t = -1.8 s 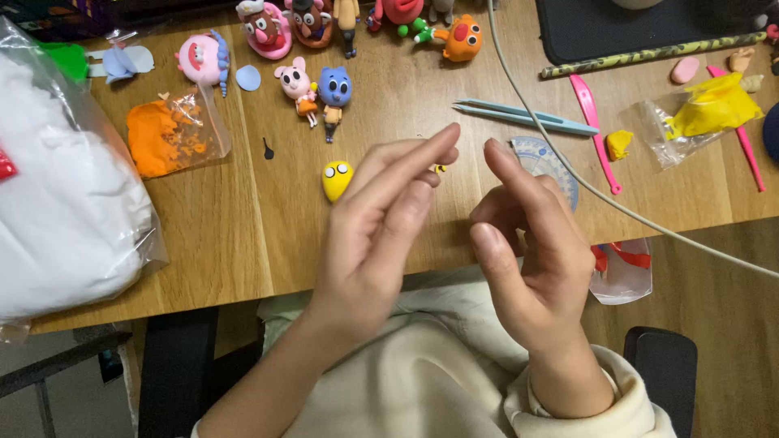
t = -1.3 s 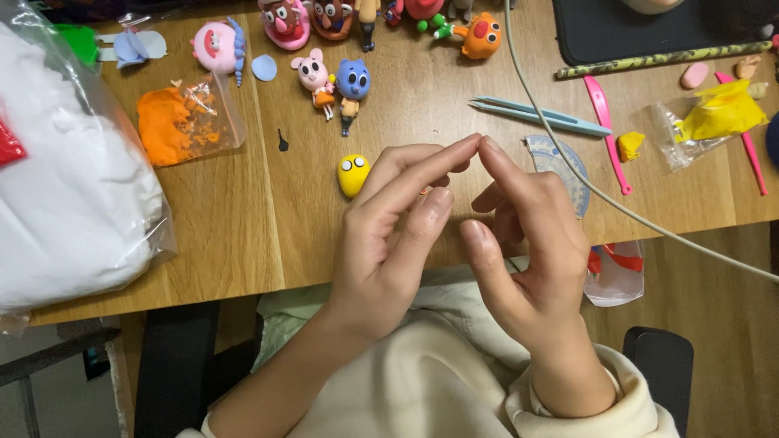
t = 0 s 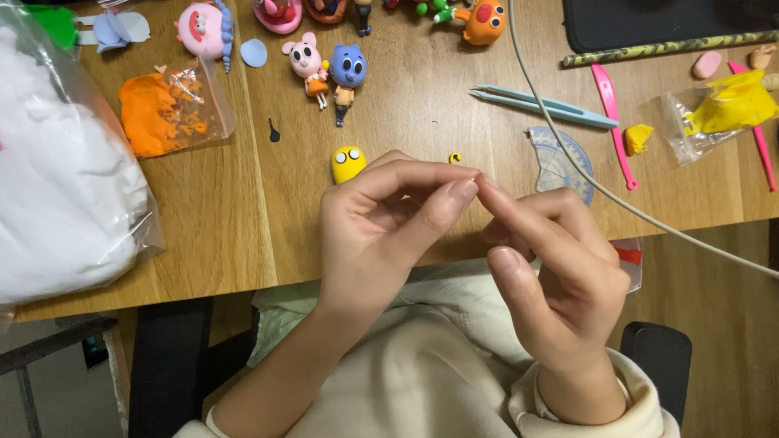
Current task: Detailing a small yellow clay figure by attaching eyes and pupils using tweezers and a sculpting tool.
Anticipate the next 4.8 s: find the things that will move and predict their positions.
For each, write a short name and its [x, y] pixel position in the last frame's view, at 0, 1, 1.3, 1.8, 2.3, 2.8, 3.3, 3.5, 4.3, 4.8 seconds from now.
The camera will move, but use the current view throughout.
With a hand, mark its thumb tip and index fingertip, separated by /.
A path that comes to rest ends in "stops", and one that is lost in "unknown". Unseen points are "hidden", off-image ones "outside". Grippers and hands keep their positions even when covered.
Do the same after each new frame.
pink plastic sculpting knife: [613, 127] [613, 127] [630, 159] [650, 192] [525, 288] [436, 227] [492, 237] [607, 167] outside outside
tiny white clay piece: [476, 178] [464, 175] [472, 170] [474, 166] [451, 155] [331, 73] [375, 72] outside outside outside
left hand: [468, 187]/[472, 174] [457, 184]/[468, 177] [451, 180]/[475, 170] [438, 186]/[475, 168] [474, 246]/[451, 153] [372, 166]/[353, 73] [376, 161]/[384, 76] [395, 66]/[445, 8] [458, 26]/outside [461, 20]/outside
right hand: [500, 249]/[496, 186] [622, 178]/[628, 168] [636, 203]/[653, 184] [671, 243]/[676, 241] [545, 303]/[548, 291] [436, 193]/[437, 149] [483, 168]/[509, 171] [545, 121]/[574, 126] [541, 46]/[557, 70] [543, 55]/[561, 76]

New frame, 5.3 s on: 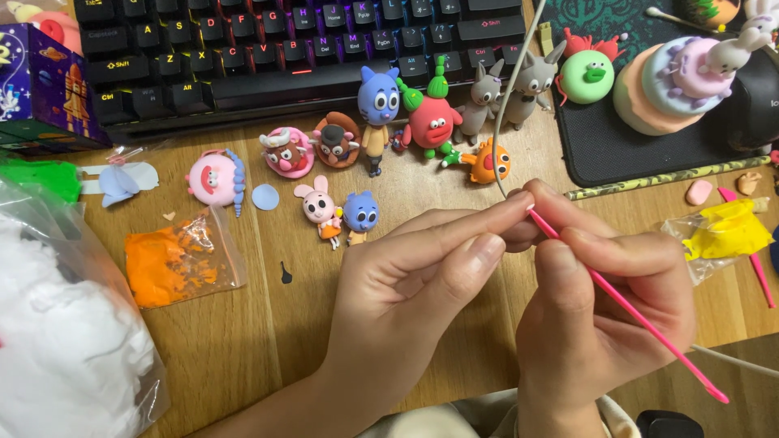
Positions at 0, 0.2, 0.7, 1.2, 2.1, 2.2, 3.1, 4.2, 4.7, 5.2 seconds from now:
pink plastic sculpting knife: [627, 305] [627, 307] [626, 313] [603, 327] [601, 322] [600, 322] [606, 319] stops
tiny white clay piece: [529, 208] [530, 209] [531, 213] [506, 227] hidden hidden hidden [499, 228] stops
left hand: [493, 248]/[527, 209] [491, 251]/[526, 211] [493, 253]/[524, 214] [499, 255]/[509, 219] [482, 228]/[509, 235] [480, 228]/[506, 239] [481, 234]/[502, 225] [479, 234]/[504, 226] [484, 237]/[505, 228] [486, 241]/[508, 224]
right hand: [560, 240]/[574, 253] [559, 244]/[578, 253] [558, 245]/[576, 255] [531, 252]/[554, 269] [527, 251]/[551, 269] [527, 253]/[550, 270] [536, 251]/[555, 275] [533, 248]/[554, 269] [530, 248]/[553, 269] [535, 252]/[558, 273]

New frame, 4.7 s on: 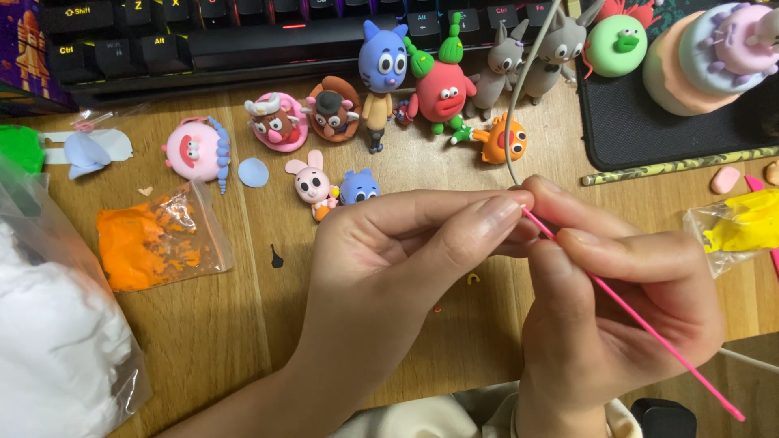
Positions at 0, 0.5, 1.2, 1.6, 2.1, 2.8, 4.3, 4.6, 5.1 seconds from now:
pink plastic sculpting knife: [633, 314] [636, 316] [644, 312] [645, 308] [642, 307] [643, 304] [643, 416] [702, 351] [636, 191]
tiny white clay piece: [523, 207] [526, 209] [529, 212] [528, 212] [525, 208] [528, 206] [484, 187] [473, 189] [468, 167]
left hand: [505, 217]/[527, 207] [507, 222]/[531, 203] [508, 220]/[537, 210] [509, 223]/[533, 209] [507, 222]/[531, 203] [509, 218]/[533, 204] [469, 204]/[484, 181] [448, 199]/[476, 178] [364, 166]/[468, 151]
right hand: [551, 231]/[575, 255] [557, 236]/[580, 260] [565, 237]/[586, 256] [566, 235]/[586, 258] [565, 233]/[586, 256] [566, 231]/[589, 255] [623, 374]/[597, 337] [683, 308]/[690, 320] [625, 194]/[618, 186]

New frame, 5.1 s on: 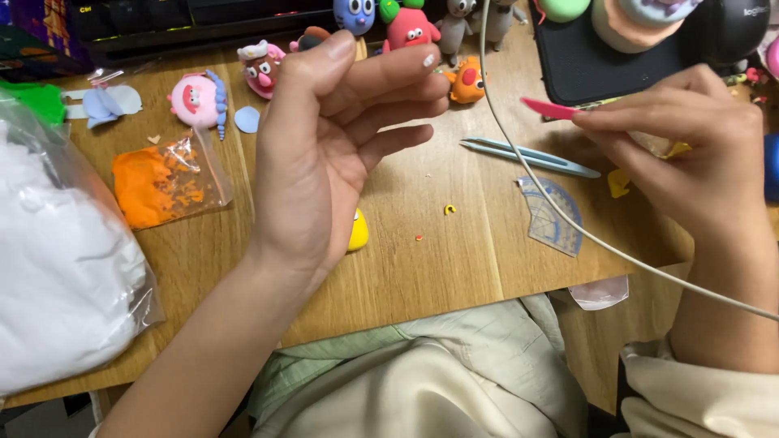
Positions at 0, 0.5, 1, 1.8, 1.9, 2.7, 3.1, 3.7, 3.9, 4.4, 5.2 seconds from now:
pink plastic sculpting knife: [596, 118] [572, 119] stops
light blue tweezers: [532, 157] [532, 157] [532, 157] [532, 157] [532, 157] [540, 167] [547, 163] [499, 325] [479, 321] [506, 288] [451, 314]
tiny white clay piece: [428, 60] [437, 62] [392, 181] [295, 242] [293, 241] [368, 269] [383, 282] [402, 287] [406, 292] [406, 297] [405, 299]
left hand: [341, 51]/[431, 55] [349, 55]/[440, 55] [338, 222]/[381, 164] [262, 279]/[288, 233] [257, 278]/[286, 230] [316, 311]/[366, 265] [348, 306]/[384, 276] [380, 305]/[404, 285] [382, 304]/[411, 287] [387, 310]/[410, 292] [390, 315]/[410, 295]
right hand: [588, 124]/[580, 115] [664, 149]/[660, 134] [473, 236]/[461, 211] [455, 216]/[457, 214] [454, 214]/[453, 210] [526, 169]/[518, 150] [521, 161]/[523, 143] [487, 343]/[472, 304] [461, 335]/[455, 297] [488, 291]/[490, 262] [463, 327]/[444, 308]

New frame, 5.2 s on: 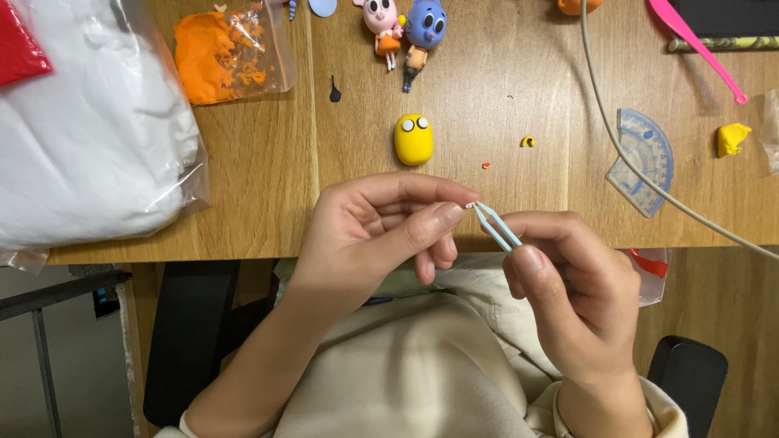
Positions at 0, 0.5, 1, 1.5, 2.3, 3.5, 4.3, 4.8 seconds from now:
light blue tweezers: [509, 240] [508, 240] [507, 242] [507, 241] [540, 234] [655, 226] [575, 113] [587, 109]
left hand: [451, 216]/[473, 204] [451, 216]/[474, 204] [466, 216]/[473, 204] [463, 213]/[470, 202] [459, 209]/[470, 195] [488, 169]/[496, 174] [440, 164]/[431, 163] [449, 158]/[452, 151]
right hand: [526, 249]/[502, 231] [524, 248]/[500, 231] [518, 251]/[502, 229] [514, 249]/[508, 230] [549, 241]/[538, 222] [664, 231]/[645, 207] [570, 113]/[553, 90] [583, 98]/[562, 86]

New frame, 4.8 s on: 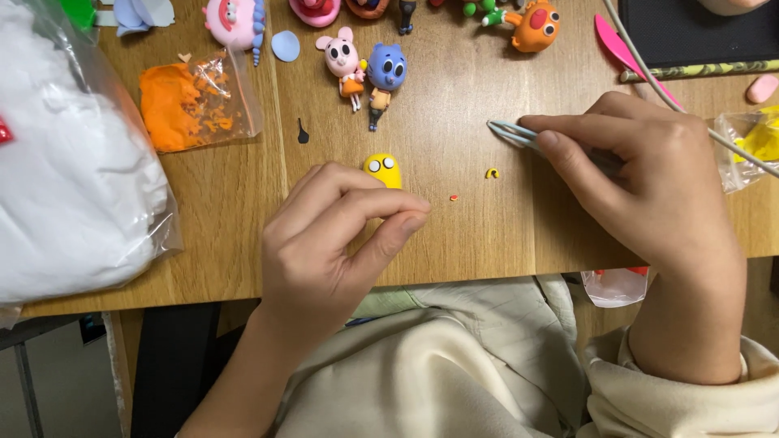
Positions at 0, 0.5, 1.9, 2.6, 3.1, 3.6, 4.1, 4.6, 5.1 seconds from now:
light blue tweezers: [548, 145] [543, 183] [568, 137] [575, 123] [616, 106] [616, 103] [629, 107] [641, 112] [654, 106]
left hand: [412, 210]/[416, 200] [445, 203]/[439, 181] [494, 106]/[461, 91] [470, 87]/[453, 82] [502, 150]/[499, 150] [471, 208]/[492, 205] [515, 160]/[531, 160] [557, 12]/[573, 39] [529, 2]/[573, 8]
right hand: [543, 134]/[524, 122] [550, 164]/[520, 164] [564, 133]/[555, 120] [580, 119]/[572, 108] [628, 98]/[614, 88] [625, 94]/[616, 82] [644, 100]/[627, 87] [653, 104]/[642, 90] [688, 109]/[650, 102]

